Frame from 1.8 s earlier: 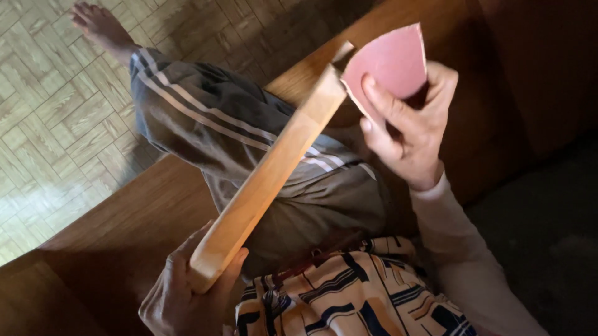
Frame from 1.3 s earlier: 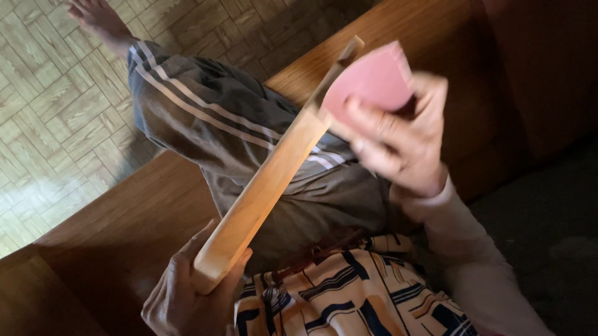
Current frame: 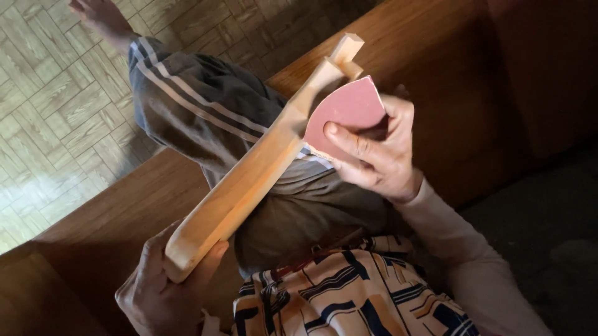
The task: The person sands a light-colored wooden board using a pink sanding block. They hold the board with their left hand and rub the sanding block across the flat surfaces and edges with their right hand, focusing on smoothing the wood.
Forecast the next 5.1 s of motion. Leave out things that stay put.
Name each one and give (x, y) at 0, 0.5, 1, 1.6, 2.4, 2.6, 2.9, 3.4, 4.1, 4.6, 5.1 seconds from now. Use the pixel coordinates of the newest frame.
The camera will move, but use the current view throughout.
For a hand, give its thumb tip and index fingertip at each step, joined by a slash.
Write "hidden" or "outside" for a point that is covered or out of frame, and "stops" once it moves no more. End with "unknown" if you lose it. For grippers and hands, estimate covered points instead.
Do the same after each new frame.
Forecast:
light wooden board: (256, 173) (250, 170) (252, 171) (257, 176) (263, 182) (265, 181) (278, 207) (280, 198) (282, 198) (280, 198) (276, 200)
pink sanding block: (346, 117) (342, 108) (418, 32) (351, 107) (351, 77) (359, 100) (431, 19) (425, 65) (396, 81) (408, 70) (399, 73)
left hand: (220, 237)/(180, 226) (209, 234)/(170, 226) (208, 236)/(170, 233) (221, 238)/(182, 225) (240, 242)/(202, 227) (241, 242)/(200, 228) (253, 276)/(255, 243) (295, 265)/(285, 231) (290, 273)/(291, 232) stops
right hand: (336, 144)/(335, 123) (325, 131)/(326, 121) (384, 84)/(394, 43) (339, 133)/(343, 117) (331, 125)/(338, 91) (342, 139)/(346, 112) (421, 81)/(428, 33) (432, 125)/(409, 81) (396, 127)/(377, 105) (410, 121)/(398, 91) (369, 128)/(380, 129)

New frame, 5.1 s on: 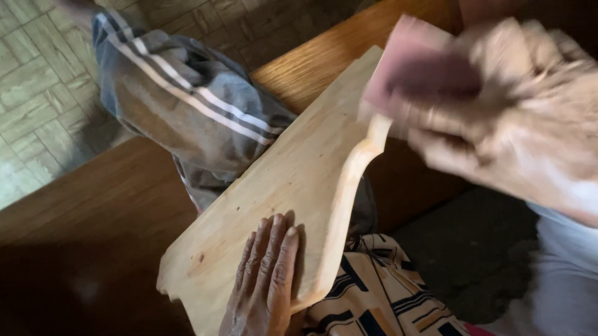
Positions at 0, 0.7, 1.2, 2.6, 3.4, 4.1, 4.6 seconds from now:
light wooden board: (278, 196) (262, 202) (261, 203) (267, 200) (275, 197) stops
pink sanding block: (419, 70) (407, 65) (390, 80) (402, 87) (430, 75) (407, 104) (448, 65)
right hand: (383, 124)/(393, 126) (430, 80)/(395, 99) (407, 136)/(385, 106) (396, 137)/(393, 102) (409, 129)/(420, 90) (404, 162)/(400, 131) (433, 121)/(423, 74)

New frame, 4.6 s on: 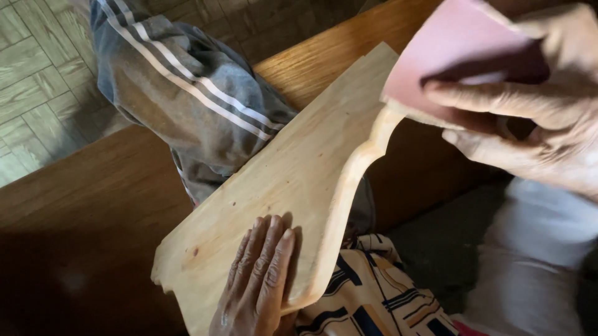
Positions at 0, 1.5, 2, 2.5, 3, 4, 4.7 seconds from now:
light wooden board: (277, 194) (276, 194) (270, 195) (268, 192) (278, 195) (315, 176) (315, 188)
pink sanding block: (462, 65) (384, 111) (382, 129) (462, 28) (470, 24) outside outside
left hand: (285, 276)/(289, 232) (294, 269)/(289, 232) (288, 279)/(288, 234) (288, 281)/(286, 234) (304, 251)/(294, 235) (374, 180)/(397, 143) (358, 130)/(366, 74)
right hand: (443, 122)/(437, 74) (425, 177)/(381, 145) (415, 181)/(376, 152) (454, 84)/(442, 39) (459, 95)/(444, 44) outside (469, 52)/(454, 9)

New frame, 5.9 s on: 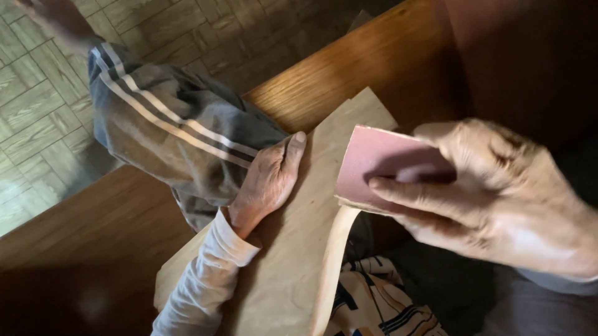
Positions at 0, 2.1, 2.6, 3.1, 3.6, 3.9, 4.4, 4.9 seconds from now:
pink sanding block: (391, 170) (387, 126) (447, 66) (441, 125) (402, 150) (398, 156) (441, 121) (399, 176)
left hand: (302, 138)/(295, 163) (305, 156)/(314, 117) (308, 160)/(312, 115) (304, 156)/(316, 117) (293, 154)/(302, 122) stops
right hand: (375, 192)/(395, 211) (385, 176)/(372, 146) (424, 118)/(420, 86) (434, 184)/(433, 142) (395, 193)/(393, 165) (395, 198)/(393, 169) (413, 166)/(426, 134) (401, 220)/(387, 188)

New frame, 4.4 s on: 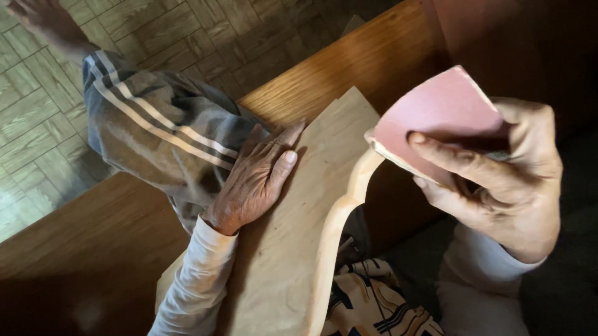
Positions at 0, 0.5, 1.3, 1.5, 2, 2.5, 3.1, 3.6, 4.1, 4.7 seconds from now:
light wooden board: (285, 231) (285, 231) (283, 230) (284, 229) (286, 231) (278, 239) (282, 238) (283, 237) (277, 244) (271, 243)
pink sanding block: (437, 123) (397, 177) (404, 164) (365, 143) (391, 106) (415, 57) (421, 53) (422, 54) (401, 44) (396, 43)
left hand: (292, 156)/(301, 125) (292, 157)/(301, 125) (291, 153)/(304, 123) (293, 153)/(305, 124) (295, 157)/(304, 118) (354, 209)/(392, 181) (365, 135)/(361, 67) (371, 150)/(360, 69) (349, 172)/(334, 71) (344, 181)/(323, 81)
right hand: (411, 168)/(423, 136) (400, 221)/(386, 189) (404, 212)/(402, 162) (362, 184)/(357, 157) (384, 182)/(387, 132) (432, 84)/(370, 60) (437, 89)/(380, 56) (438, 88)/(385, 53) (417, 82)/(371, 35) (413, 73)/(374, 19)

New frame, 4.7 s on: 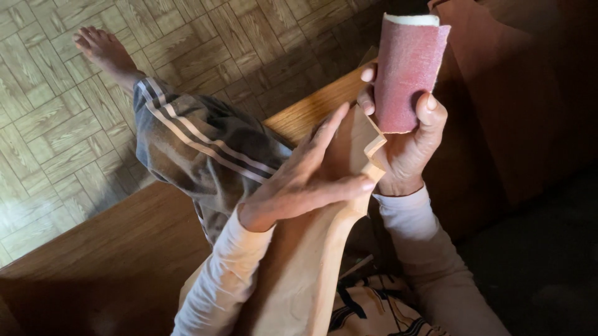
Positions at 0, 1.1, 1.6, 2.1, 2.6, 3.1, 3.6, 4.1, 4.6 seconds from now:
light wooden board: (297, 243) (281, 231) (280, 234) (279, 236) (279, 236) (275, 244) (275, 244) (274, 242) (278, 240)
pink sanding block: (409, 73) (374, 110) (370, 125) (398, 136) (408, 146) (382, 151) (376, 152) (327, 162) (331, 154)
left hand: (364, 188)/(346, 104) (286, 115)/(307, 124) (285, 115)/(305, 125) (286, 119)/(300, 110) (288, 117)/(306, 120) (284, 120)/(306, 129) (286, 122)/(308, 135) (286, 118)/(303, 156) (288, 118)/(308, 145)
right hand: (425, 97)/(391, 54) (377, 175)/(371, 134) (377, 186)/(365, 146) (389, 195)/(375, 147) (398, 180)/(393, 161) (388, 196)/(370, 170) (386, 196)/(364, 170) (342, 191)/(313, 172) (352, 187)/(314, 164)

